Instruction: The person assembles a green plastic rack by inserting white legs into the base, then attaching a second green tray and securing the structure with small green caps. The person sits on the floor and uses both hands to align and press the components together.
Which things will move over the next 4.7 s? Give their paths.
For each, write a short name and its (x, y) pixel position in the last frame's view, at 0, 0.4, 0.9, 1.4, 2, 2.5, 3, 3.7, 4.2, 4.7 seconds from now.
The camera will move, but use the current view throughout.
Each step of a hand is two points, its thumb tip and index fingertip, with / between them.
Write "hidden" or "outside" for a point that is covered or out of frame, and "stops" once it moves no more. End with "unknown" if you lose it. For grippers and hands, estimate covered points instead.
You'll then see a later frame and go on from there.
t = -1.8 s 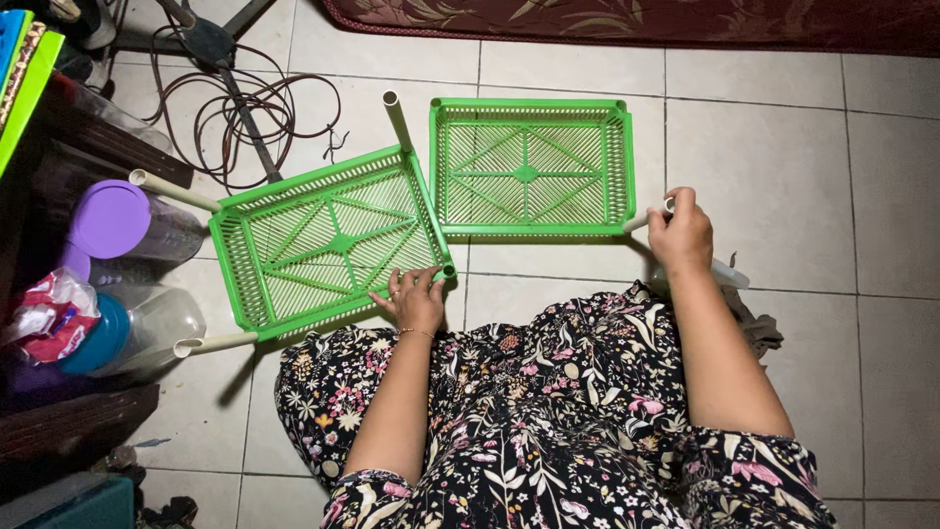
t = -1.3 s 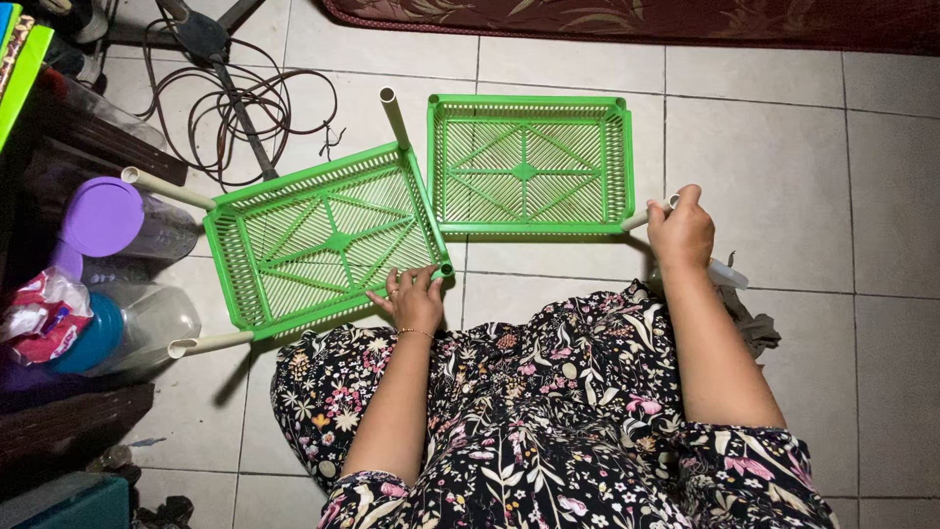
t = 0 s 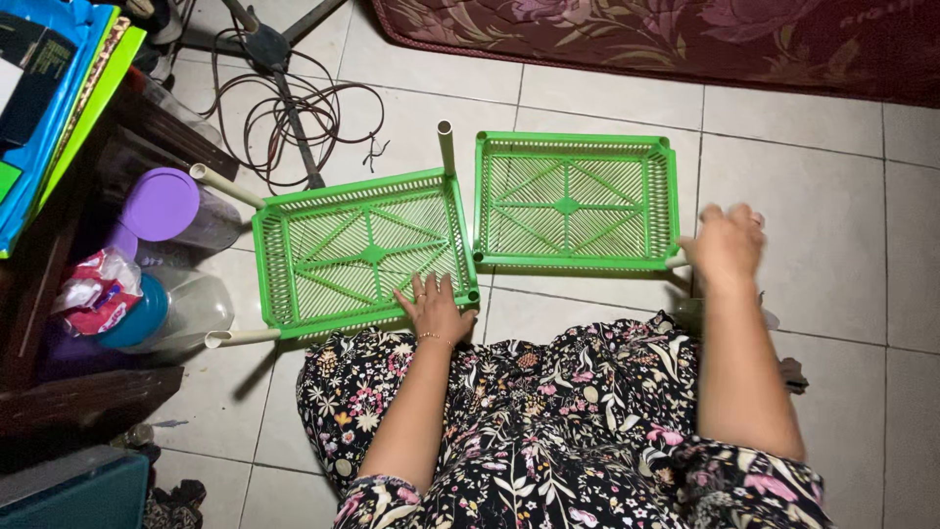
white plastic tube leg: (446, 150) (446, 150) (443, 153) (469, 122) (686, 120) (698, 126) (696, 123) (689, 117) (686, 122) (693, 111)
left hand: (472, 314)/(445, 275) (462, 318)/(449, 270) (447, 308)/(448, 269) (449, 309)/(449, 270) (442, 310)/(444, 270) (439, 310)/(444, 269) (439, 308)/(444, 269) (441, 311)/(443, 268) (439, 310)/(443, 268) (454, 319)/(443, 268)
right hand: (678, 240)/(701, 221) (444, 163)/(471, 139) (437, 142)/(447, 131) (481, 117)/(480, 99) (710, 107)/(720, 92) (723, 118)/(734, 104) (712, 112)/(733, 95) (700, 99)/(721, 86) (707, 103)/(721, 89) (534, 252)/(535, 246)

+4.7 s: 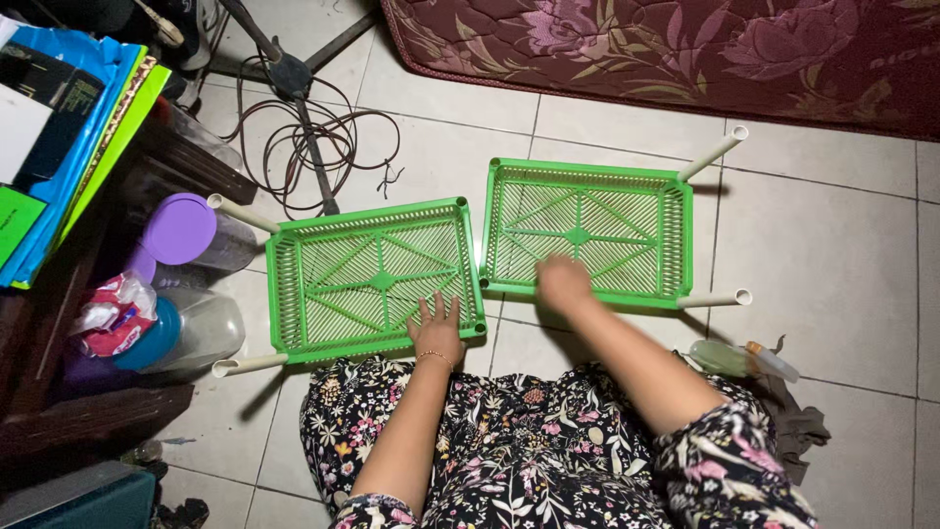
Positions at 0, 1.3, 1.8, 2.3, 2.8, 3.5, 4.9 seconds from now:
white plastic tube leg: (250, 363) (250, 363) (250, 363) (264, 363) (211, 351) (509, 266) (493, 274)
left hand: (465, 346)/(456, 295) (294, 352)/(284, 353) (314, 351)/(294, 339) (321, 356)/(314, 339) (319, 363)/(299, 349) (497, 326)/(487, 295) (497, 339)/(490, 310)
right hand: (546, 282)/(547, 276) (489, 299)/(489, 290) (370, 324)/(363, 298) (270, 377)/(272, 362) (240, 375)/(233, 347) (523, 253)/(533, 242) (491, 266)/(501, 257)

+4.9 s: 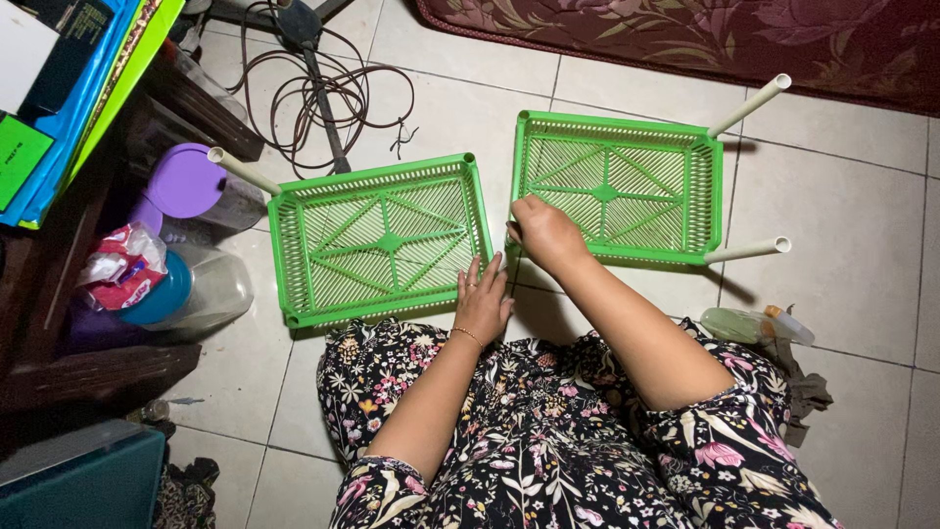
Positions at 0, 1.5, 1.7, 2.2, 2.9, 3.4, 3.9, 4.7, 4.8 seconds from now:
green slotted plastic tray: (386, 241) (386, 241) (386, 241) (390, 243) (408, 260) (381, 260) (371, 236) (377, 234) (378, 235)
white plastic tube leg: (244, 172) (244, 172) (244, 172) (244, 172) (316, 142) (505, 79) (541, 88) (525, 70) (525, 70)
left hand: (510, 303)/(503, 274) (375, 224)/(331, 209) (300, 233)/(254, 238) (288, 243)/(268, 224) (327, 257)/(298, 229) (277, 267)/(261, 248) (271, 257)/(256, 243) (308, 277)/(267, 272) (311, 277)/(265, 271)
right hand: (510, 227)/(521, 217) (508, 228)/(523, 223) (501, 230)/(528, 214) (396, 201)/(408, 168) (346, 127)/(356, 104) (518, 61)/(528, 25) (549, 76)/(566, 60) (530, 60)/(545, 44) (531, 56)/(546, 41)

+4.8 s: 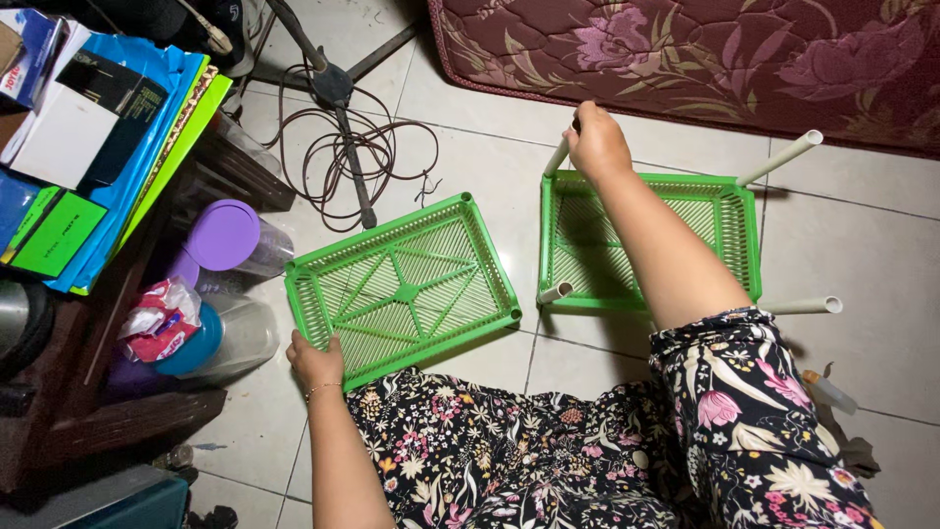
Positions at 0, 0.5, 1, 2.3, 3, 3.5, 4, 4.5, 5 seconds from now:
green slotted plastic tray: (404, 292) (403, 290) (404, 293) (397, 292) (397, 332) (387, 322) (389, 310) (417, 296) (441, 292)
white plastic tube leg: (562, 150) (554, 152) (560, 153) (573, 171) stops
small green cap: hidden hidden hidden (517, 284) (518, 312) (526, 319) (584, 356) (605, 368) (615, 382)
left hand: (336, 336)/(291, 330) (339, 338)/(292, 333) (337, 340)/(290, 334) (301, 353)/(295, 360) (306, 420)/(273, 382) (292, 396)/(274, 388) (294, 405)/(286, 392) (332, 406)/(335, 395) (377, 406)/(381, 400)
right hand: (567, 132)/(582, 119) (555, 139)/(568, 126) (556, 137)/(574, 124) (575, 340)/(582, 317) (523, 323)/(523, 311) (516, 324)/(537, 317) (573, 362)/(587, 351) (593, 370)/(603, 356) (443, 421)/(440, 405)

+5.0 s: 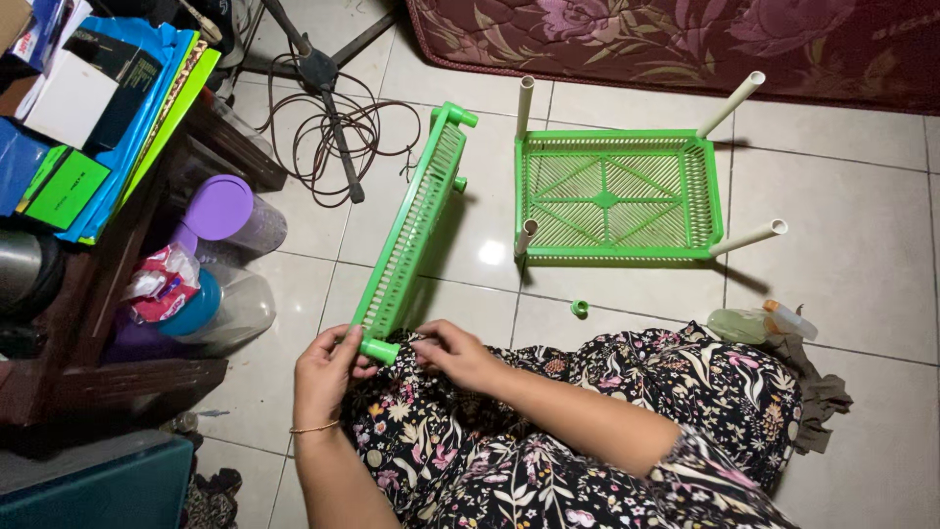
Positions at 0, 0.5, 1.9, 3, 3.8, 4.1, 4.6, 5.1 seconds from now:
green slotted plastic tray: (414, 232) (410, 221) (374, 220) (320, 194) (357, 188) (372, 189) (331, 180) (404, 166)
small green cap: (385, 351) (410, 344) hidden (609, 299) stops
small green cap: (460, 184) (460, 184) (460, 184) (541, 321) hidden hidden hidden (557, 312)
small green cap: hidden hidden (464, 293) (464, 293) (514, 284) (520, 286) (531, 287) (525, 303)
left hand: (356, 330)/(362, 330) (354, 320)/(357, 319) (282, 348)/(297, 361) (272, 342)/(297, 335) (300, 335)/(322, 313) (312, 329)/(338, 318) (302, 331)/(319, 342) (370, 317)/(346, 328)
right hand: (420, 347)/(420, 338) (411, 357)/(420, 340) (550, 137)/(564, 119) (544, 329)/(544, 320) (501, 284)/(502, 286) (502, 298)/(507, 285) (523, 298)/(529, 270) (509, 326)/(509, 322)

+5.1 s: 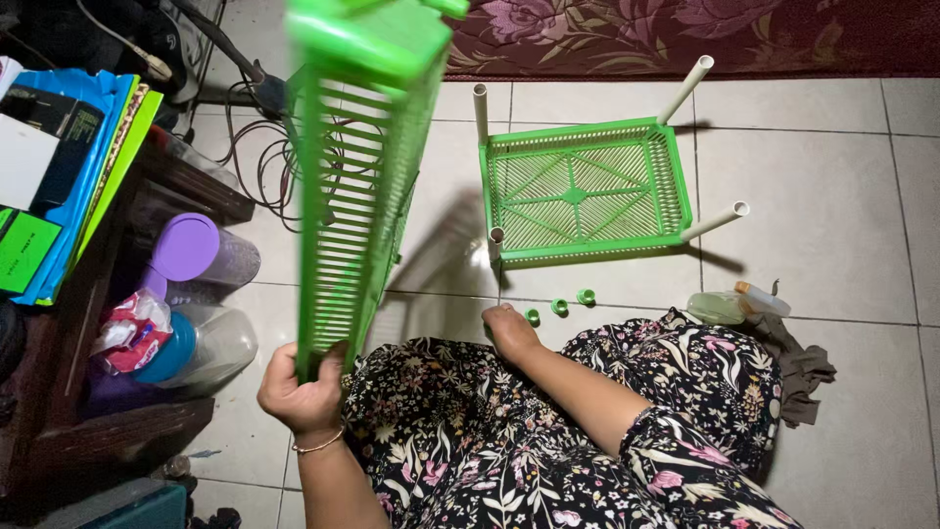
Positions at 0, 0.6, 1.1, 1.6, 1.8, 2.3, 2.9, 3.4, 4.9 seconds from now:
green slotted plastic tray: (360, 184) (526, 163) (601, 115) (621, 112) (625, 112) (621, 123) (615, 127) (519, 149) (519, 158)
green slotted plastic base tray: (580, 194) (580, 194) (580, 194) (580, 194) (580, 194) (580, 194) (580, 194) (521, 200) (515, 199)
white plastic tube leg: (714, 222) (714, 222) (714, 222) (714, 222) (714, 222) (714, 222) (714, 222) (635, 236) (632, 240)
left hand: (340, 336)/(318, 349) (431, 278)/(432, 272) (504, 207)/(432, 159) (512, 201)/(500, 167) (512, 202)/(506, 166) (510, 215)/(500, 185) (504, 220)/(495, 194) (408, 238)/(393, 219) (403, 255)/(395, 237)
right hand: (492, 330)/(492, 326) (730, 235)/(717, 216) (772, 178)/(763, 175) (784, 160)/(770, 159) (787, 159)/(773, 158) (778, 171)/(764, 171) (763, 181)/(755, 179) (659, 203)/(652, 197) (662, 217)/(661, 220)

